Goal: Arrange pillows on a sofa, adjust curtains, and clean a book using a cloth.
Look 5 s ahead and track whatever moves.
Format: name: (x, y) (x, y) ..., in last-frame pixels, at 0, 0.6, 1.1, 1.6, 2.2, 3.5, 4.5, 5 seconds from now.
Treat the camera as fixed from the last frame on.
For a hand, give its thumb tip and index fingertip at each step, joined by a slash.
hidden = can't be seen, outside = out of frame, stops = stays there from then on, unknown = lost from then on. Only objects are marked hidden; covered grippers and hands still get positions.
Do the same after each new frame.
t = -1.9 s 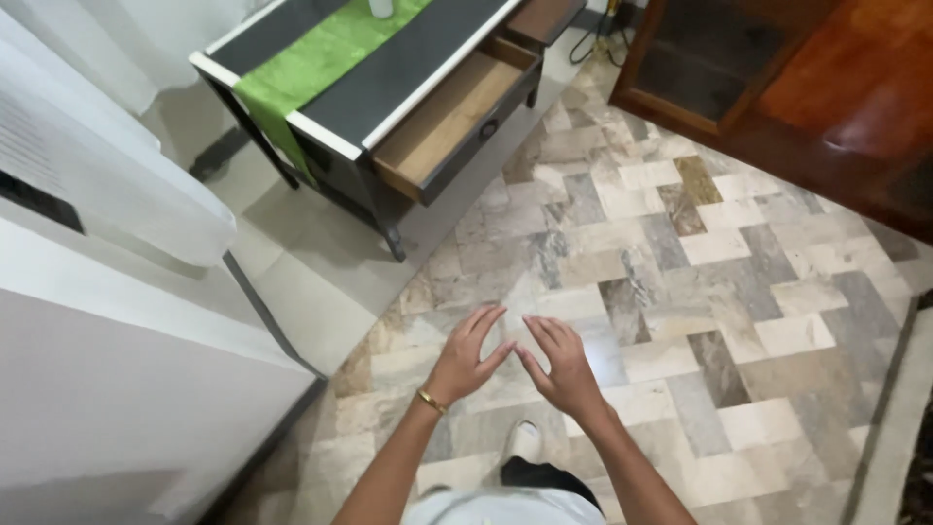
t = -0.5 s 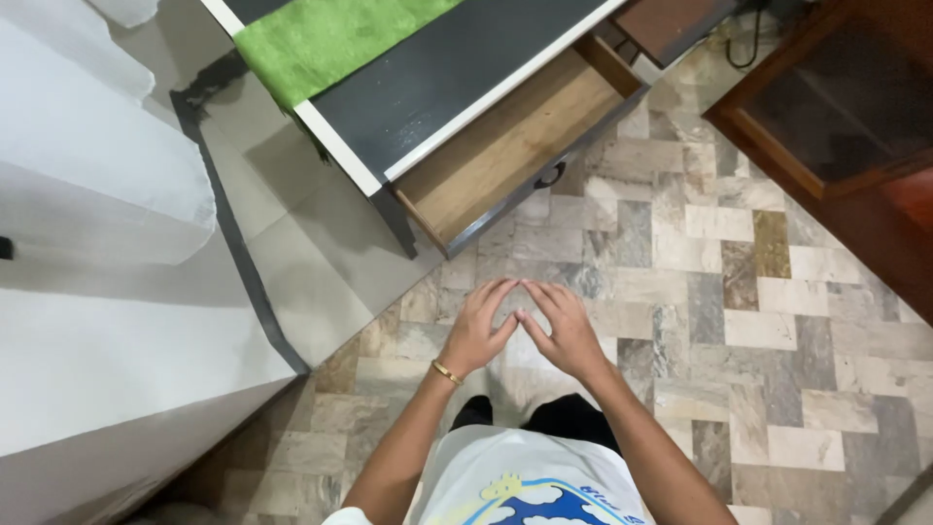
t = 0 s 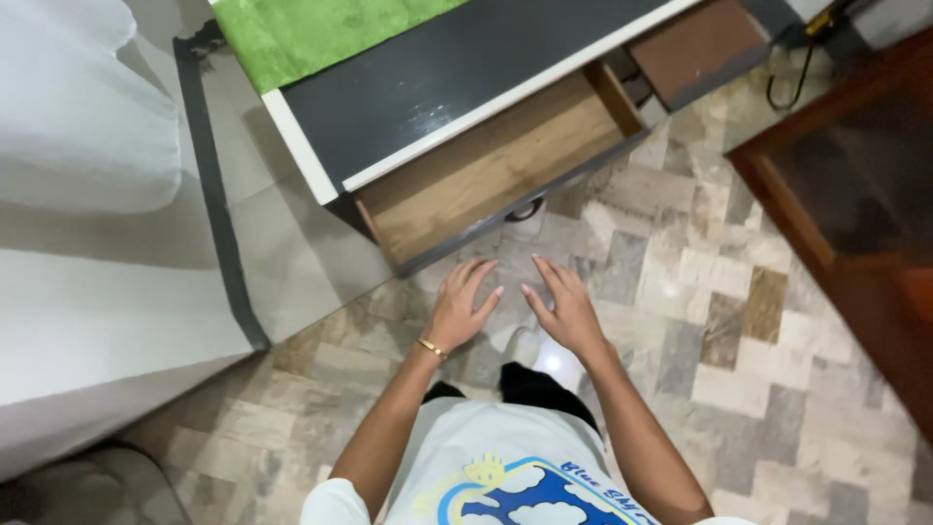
wide wooden drawer: (499, 169) (499, 169) (504, 173) (509, 187) (501, 169) (481, 136) stops
left hand: (499, 291)/(496, 260) (490, 239)/(490, 237) (498, 228)/(493, 215) (498, 228)/(498, 218) (489, 205)/(486, 192) (446, 117)/(452, 106) (543, 151)/(539, 144) (649, 139)/(633, 138)
right hand: (526, 293)/(532, 258) (544, 223)/(543, 206) (531, 208)/(527, 198) (540, 206)/(535, 202) (536, 182)/(531, 180) (499, 139)/(496, 135) (548, 151)/(544, 145) (644, 143)/(639, 141)

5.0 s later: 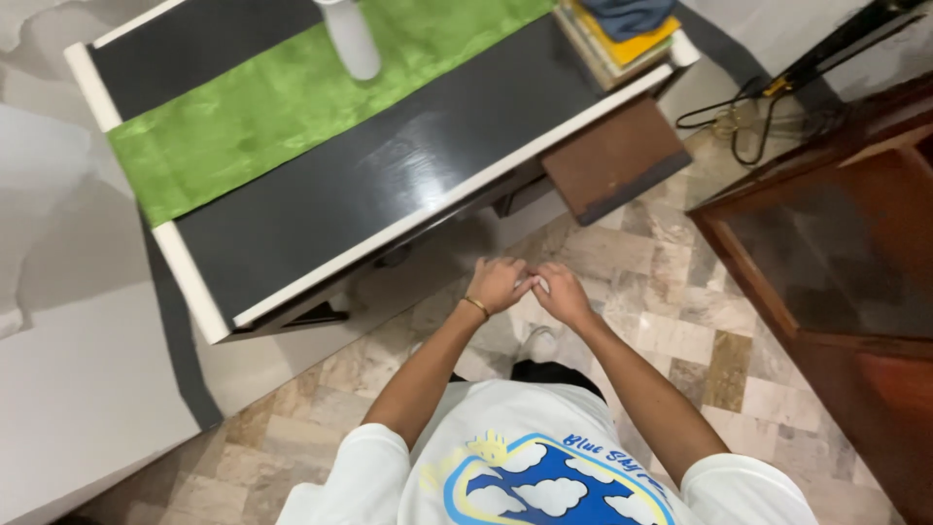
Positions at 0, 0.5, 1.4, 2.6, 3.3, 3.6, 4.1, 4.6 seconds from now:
small brown drawer: (615, 159) (615, 159) (610, 155) (605, 141) (599, 121) (598, 113) (600, 113) (611, 104)
left hand: (534, 282)/(523, 273) (613, 257)/(599, 229) (614, 201)/(612, 170) (591, 169)/(583, 115) (589, 107)/(590, 106) (590, 99)/(590, 105) (589, 101)/(588, 104) (601, 114)/(589, 110)
right hand: (533, 281)/(530, 275) (629, 259)/(624, 252) (640, 187)/(632, 179) (635, 155)/(604, 103) (600, 116)/(598, 102) (597, 98)/(599, 98) (602, 93)/(604, 92) (644, 72)/(639, 64)

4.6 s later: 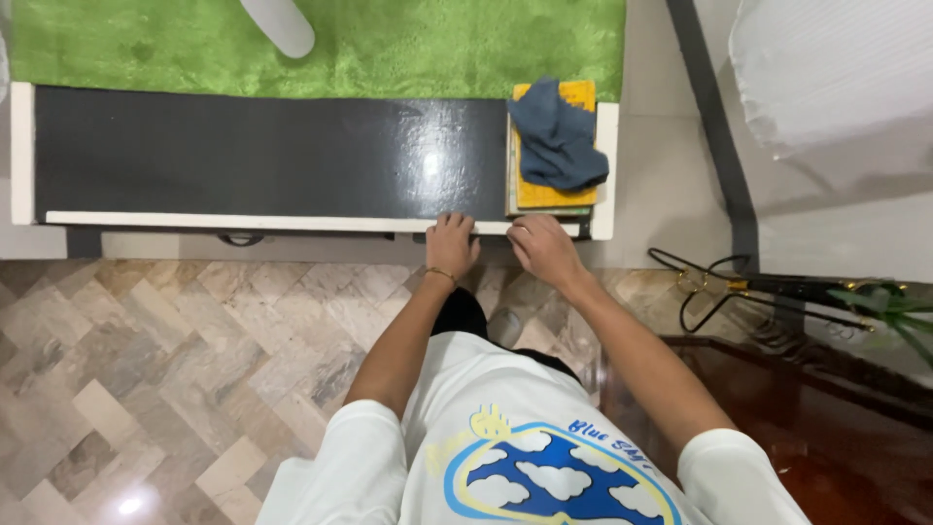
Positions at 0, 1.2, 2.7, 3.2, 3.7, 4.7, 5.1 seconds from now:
yellow book: (555, 146) (555, 149) (451, 157) (454, 159) (450, 151) stops
blue-gray cloth: (557, 140) (551, 130) (439, 135) (443, 132) (426, 127) (443, 127) (415, 136)
stack of pale books: (536, 160) (545, 164) (427, 160) stops
left hand: (476, 243)/(469, 232) (536, 187)/(507, 161) (422, 192)/(404, 153) (426, 226)/(415, 203) (435, 244)/(423, 205) (436, 251)/(419, 221) (435, 252)/(416, 227)
right hand: (514, 240)/(511, 230) (547, 165)/(578, 127) (427, 184)/(416, 153) (427, 178)/(419, 148) (417, 175)/(405, 148) (428, 172)/(420, 145) (407, 187)/(396, 162)

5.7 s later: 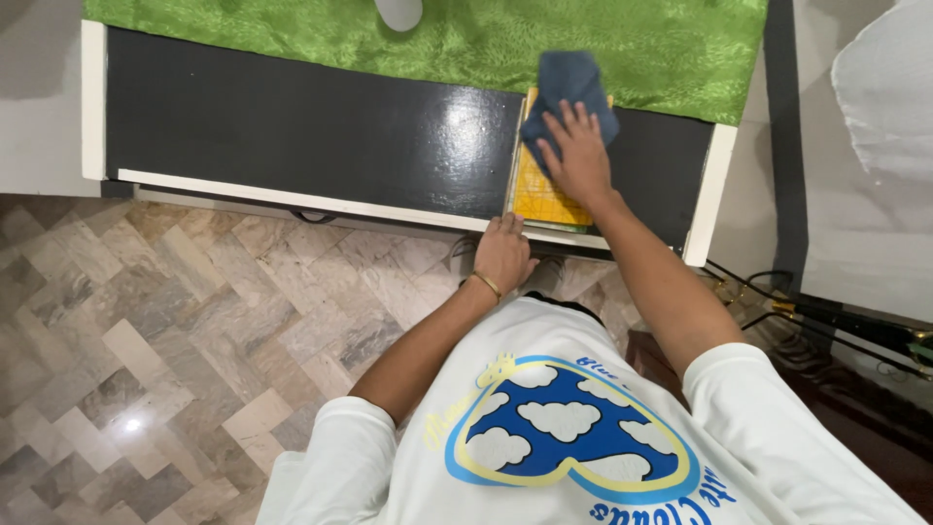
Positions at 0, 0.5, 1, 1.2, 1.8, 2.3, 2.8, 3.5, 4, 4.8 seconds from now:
blue-gray cloth: (569, 111) (577, 136) (543, 149) (557, 155) (544, 144) (578, 114) (563, 156) (539, 145) (561, 118) (576, 109)
right hand: (540, 143)/(544, 115) (554, 181)/(553, 152) (528, 205)/(520, 176) (542, 207)/(536, 180) (527, 198)/(520, 167) (554, 147)/(558, 117) (548, 206)/(541, 181) (526, 200)/(518, 174) (537, 157)/(536, 126) (548, 142)/(556, 112)

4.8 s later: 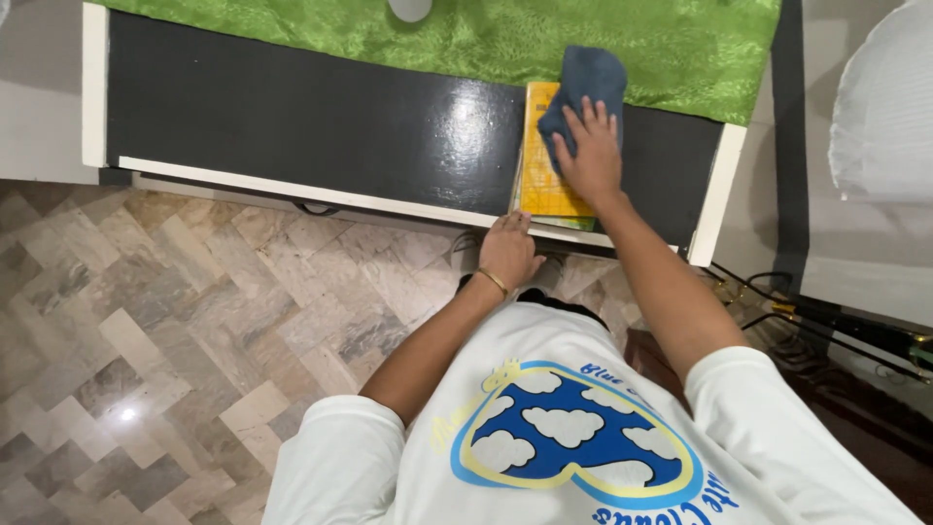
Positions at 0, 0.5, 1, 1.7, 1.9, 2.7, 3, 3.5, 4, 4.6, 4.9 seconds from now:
yellow book: (561, 152) (565, 150) (564, 149) (564, 153) (565, 151) (563, 150) (560, 147) (579, 133) (568, 133) (578, 126) (571, 121)
blue-gray cloth: (585, 105) (571, 144) (559, 140) (541, 149) (573, 139) (595, 141) (594, 141) (576, 123) (580, 80) (582, 89) (558, 115)
left hand: (543, 260)/(524, 238) (548, 249)/(536, 214) (538, 243)/(528, 216) (543, 242)/(530, 221) (545, 246)/(527, 226) (540, 200)/(513, 188) (537, 189)/(517, 174) (554, 195)/(542, 177) (551, 188)/(540, 173) (546, 183)/(547, 171) (540, 189)/(543, 175)
right hand: (555, 138)/(564, 108) (550, 188)/(548, 159) (537, 190)/(529, 159) (532, 205)/(522, 178) (560, 187)/(551, 159) (582, 173)/(580, 148) (588, 170)/(583, 150) (571, 177)/(564, 154) (567, 138)/(562, 119) (572, 137)/(567, 118) (563, 156)/(554, 136)

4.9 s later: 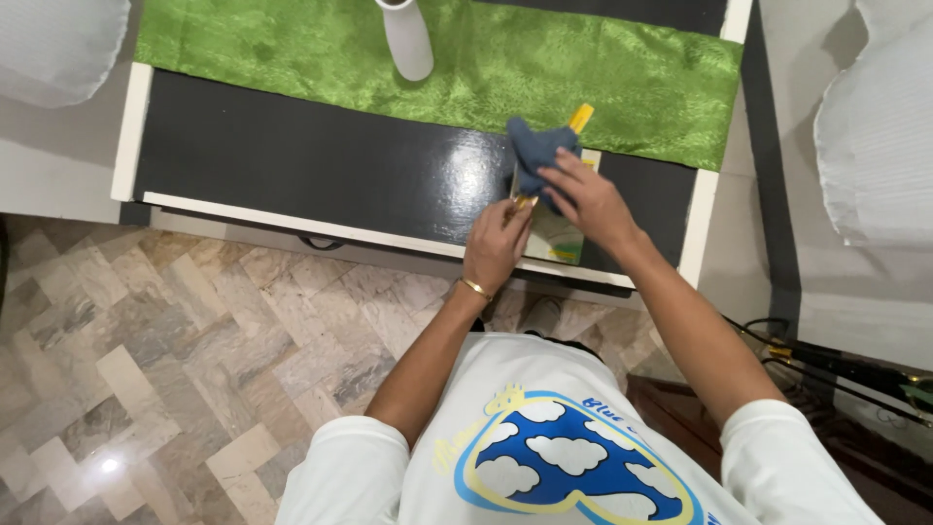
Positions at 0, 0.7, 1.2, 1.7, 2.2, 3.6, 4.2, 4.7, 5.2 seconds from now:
yellow book: (553, 159) (559, 164) (552, 158) (553, 174) (558, 156) (549, 195) stops
blue-gray cloth: (541, 153) (553, 152) (527, 179) (571, 125) (562, 144) (536, 189) (533, 192) (520, 189) (517, 196)
left hand: (527, 219)/(529, 206) (534, 226)/(533, 219) (533, 231)/(527, 216) (534, 230)/(532, 214) (532, 214)/(531, 193) (537, 275)/(530, 245) (539, 278)/(529, 248) (543, 280)/(529, 253) (539, 268)/(529, 255)
right hand: (547, 190)/(538, 171) (560, 185)/(552, 169) (531, 216)/(523, 201) (569, 160)/(566, 142) (565, 157)/(565, 141) (531, 239)/(521, 224) (524, 240)/(512, 220) (511, 231)/(497, 211) (514, 232)/(498, 215)

